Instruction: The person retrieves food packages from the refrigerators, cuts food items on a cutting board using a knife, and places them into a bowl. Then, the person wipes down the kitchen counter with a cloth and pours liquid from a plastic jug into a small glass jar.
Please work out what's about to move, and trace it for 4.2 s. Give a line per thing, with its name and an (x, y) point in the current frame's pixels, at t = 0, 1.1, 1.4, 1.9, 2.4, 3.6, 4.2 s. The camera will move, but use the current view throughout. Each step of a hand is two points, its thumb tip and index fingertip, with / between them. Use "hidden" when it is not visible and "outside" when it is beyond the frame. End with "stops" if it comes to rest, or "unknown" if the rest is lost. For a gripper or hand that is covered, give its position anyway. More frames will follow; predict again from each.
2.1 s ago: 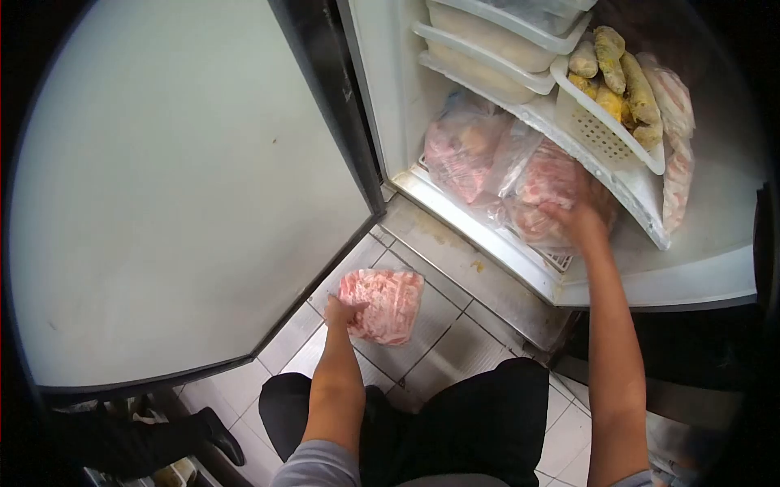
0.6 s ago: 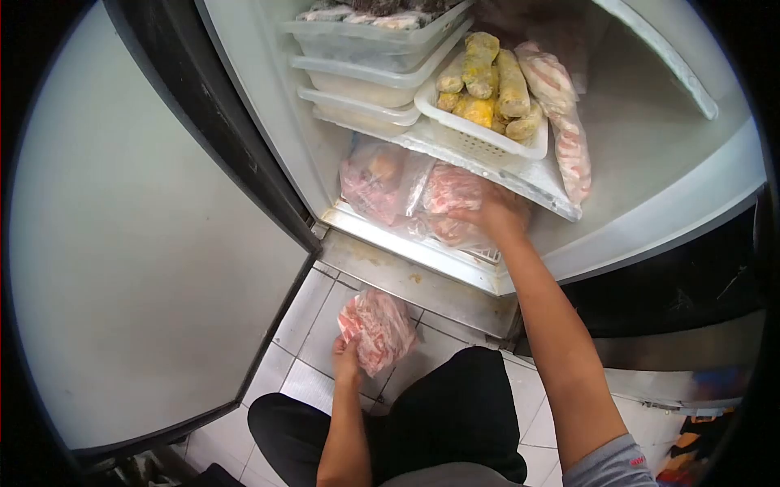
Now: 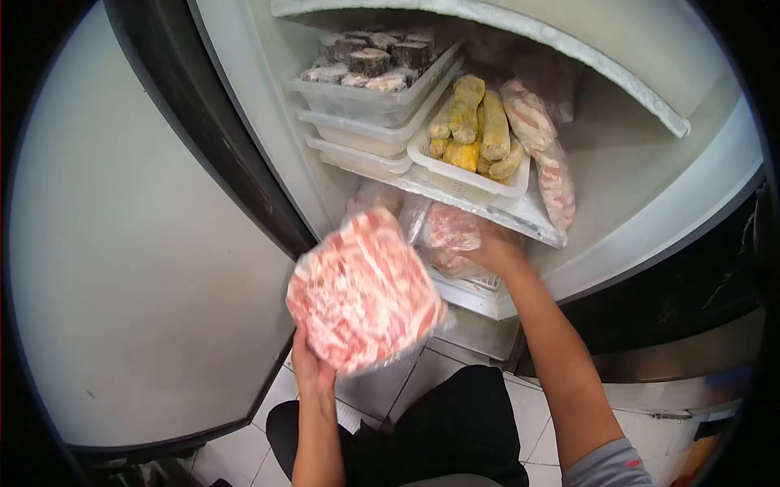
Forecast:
square bag of sliced meat: (364, 292) (389, 214) (384, 212) (387, 210) (389, 210) (388, 223) (385, 224)
flat bag of pink meat: (455, 231) (459, 230) (458, 226) (473, 230) (478, 259) (443, 219) (443, 219)
left hand: (303, 319)/(316, 305) (397, 233)/(370, 220) (409, 240)/(390, 208) (411, 234)/(399, 198) (403, 236)/(399, 197) (417, 235)/(381, 200) (376, 276)/(340, 245)
right hand: (459, 250)/(480, 199) (476, 248)/(480, 201) (487, 246)/(485, 214) (494, 233)/(483, 228) (480, 273)/(487, 263) (437, 320)/(430, 323) (481, 310)/(496, 289)

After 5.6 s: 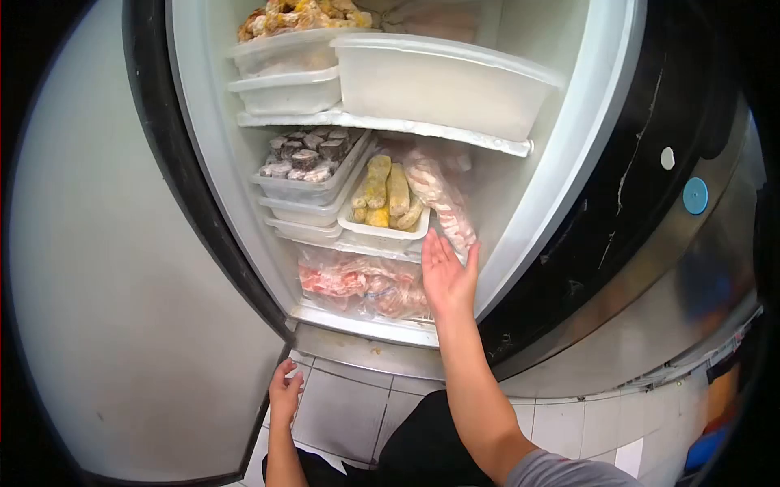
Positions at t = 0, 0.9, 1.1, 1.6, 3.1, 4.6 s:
bag of pale frozen meat: (441, 198) (437, 185) (437, 184) (442, 194) (450, 219) (450, 219)
left hand: (301, 374)/(291, 358) (302, 372)/(297, 363) (302, 372)/(299, 363) (299, 371)/(297, 363) outside unknown
right hand: (456, 241)/(430, 235) (458, 208)/(454, 197) (458, 207)/(454, 196) (447, 213)/(436, 212) (364, 486)/(368, 480) unknown

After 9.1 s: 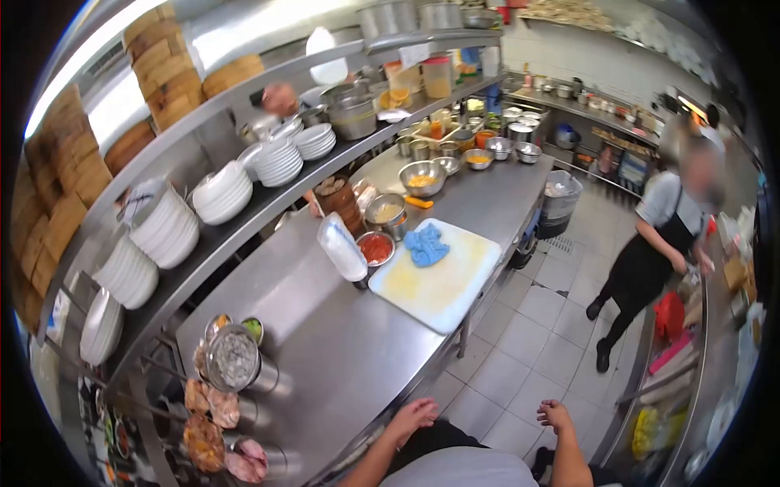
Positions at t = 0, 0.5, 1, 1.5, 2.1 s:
left hand: (429, 403)/(432, 398) (342, 251)/(312, 247) (344, 240)/(323, 240) (386, 289)/(376, 290) (408, 318)/(407, 317)
right hand: (541, 406)/(541, 403) (553, 376)/(553, 376) (544, 328)/(544, 329) (529, 232)/(529, 235) (452, 233)/(459, 233)

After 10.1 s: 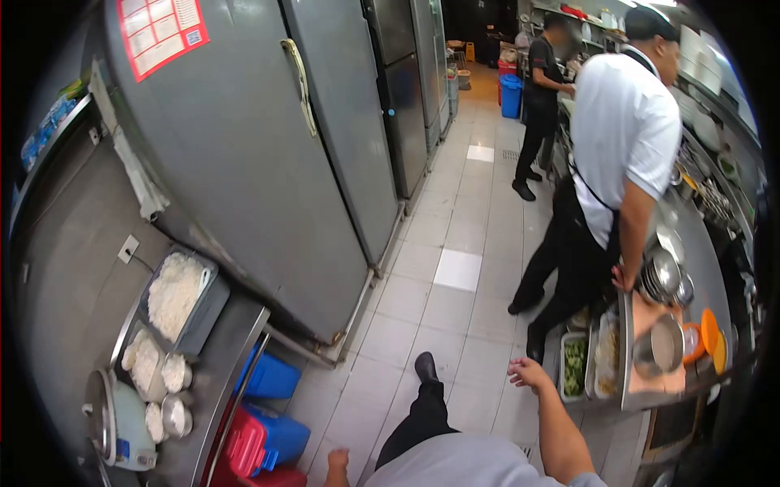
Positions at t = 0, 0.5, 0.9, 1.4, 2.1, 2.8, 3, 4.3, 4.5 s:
grey refrigerator door with gold handle and red poster: (250, 164) (250, 164) (241, 110) (192, 180) (161, 198) (126, 221) (183, 147) hidden hidden
small packet of pale food: hidden hidden hidden (246, 116) (207, 154) (306, 149) (380, 190) hidden hidden
left hand: (350, 446)/(345, 446) (318, 137)/(308, 131) (311, 66)/(301, 68) (399, 133)/(378, 151) unknown
right hand: (510, 365)/(510, 361) (483, 250)/(484, 251) (454, 205)/(453, 208) (405, 198)/(405, 199) (204, 186)/(195, 172) (295, 182)/(285, 186) (378, 213)/(369, 221) unknown

